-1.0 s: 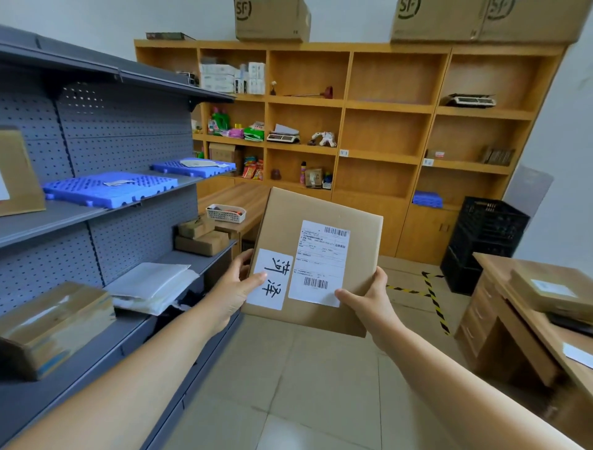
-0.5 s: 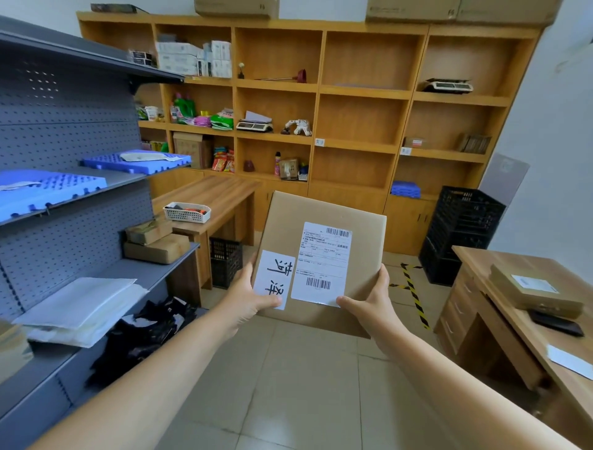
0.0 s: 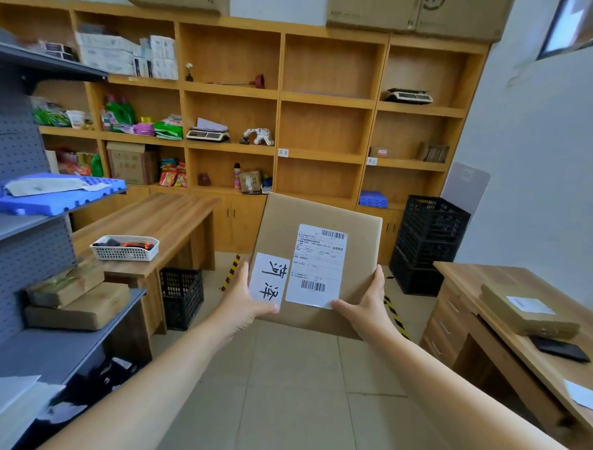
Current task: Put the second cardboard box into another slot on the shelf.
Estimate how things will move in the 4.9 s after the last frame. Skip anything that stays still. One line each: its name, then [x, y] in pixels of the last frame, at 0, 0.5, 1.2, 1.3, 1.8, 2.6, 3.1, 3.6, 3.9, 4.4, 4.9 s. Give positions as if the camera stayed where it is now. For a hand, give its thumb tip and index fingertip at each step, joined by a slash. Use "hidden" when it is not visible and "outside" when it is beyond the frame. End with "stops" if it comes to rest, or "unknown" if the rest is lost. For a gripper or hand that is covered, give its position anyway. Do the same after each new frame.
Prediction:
brown cardboard box with white labels: [315, 265] [324, 228] [321, 193] [316, 190] [301, 173] [304, 159] [296, 150] [294, 143] [295, 135] stops
left hand: [282, 310]/[256, 258] [301, 256]/[279, 217] [308, 213]/[297, 188] [304, 208]/[294, 185] [290, 186]/[284, 169] [297, 170]/[291, 157] [290, 159]/[284, 149] [289, 152]/[283, 143] [289, 145]/[284, 135] [288, 141]/[286, 134] [286, 139]/[285, 136]
right hand: [331, 300]/[375, 260] [332, 251]/[365, 227] [329, 205]/[348, 191] [325, 201]/[342, 188] [306, 182]/[322, 173] [310, 166]/[320, 158] [301, 157]/[310, 149] [299, 150]/[305, 142] [300, 142]/[305, 135] [300, 140]/[303, 135] [297, 140]/[299, 138]

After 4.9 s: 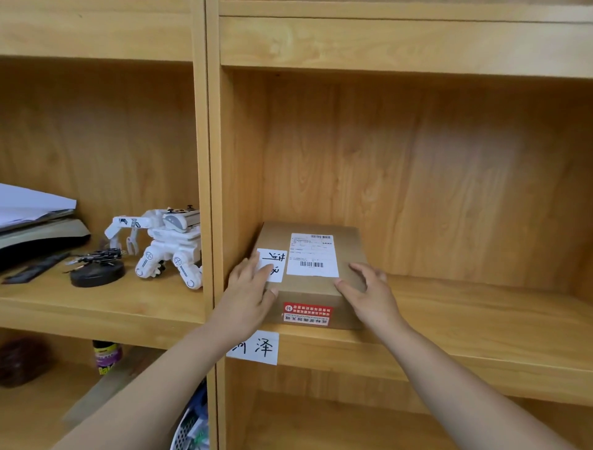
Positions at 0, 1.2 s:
left hand: [274, 286]/[270, 261] [273, 309]/[274, 277]
right hand: [335, 281]/[347, 264] [338, 277]/[357, 255]

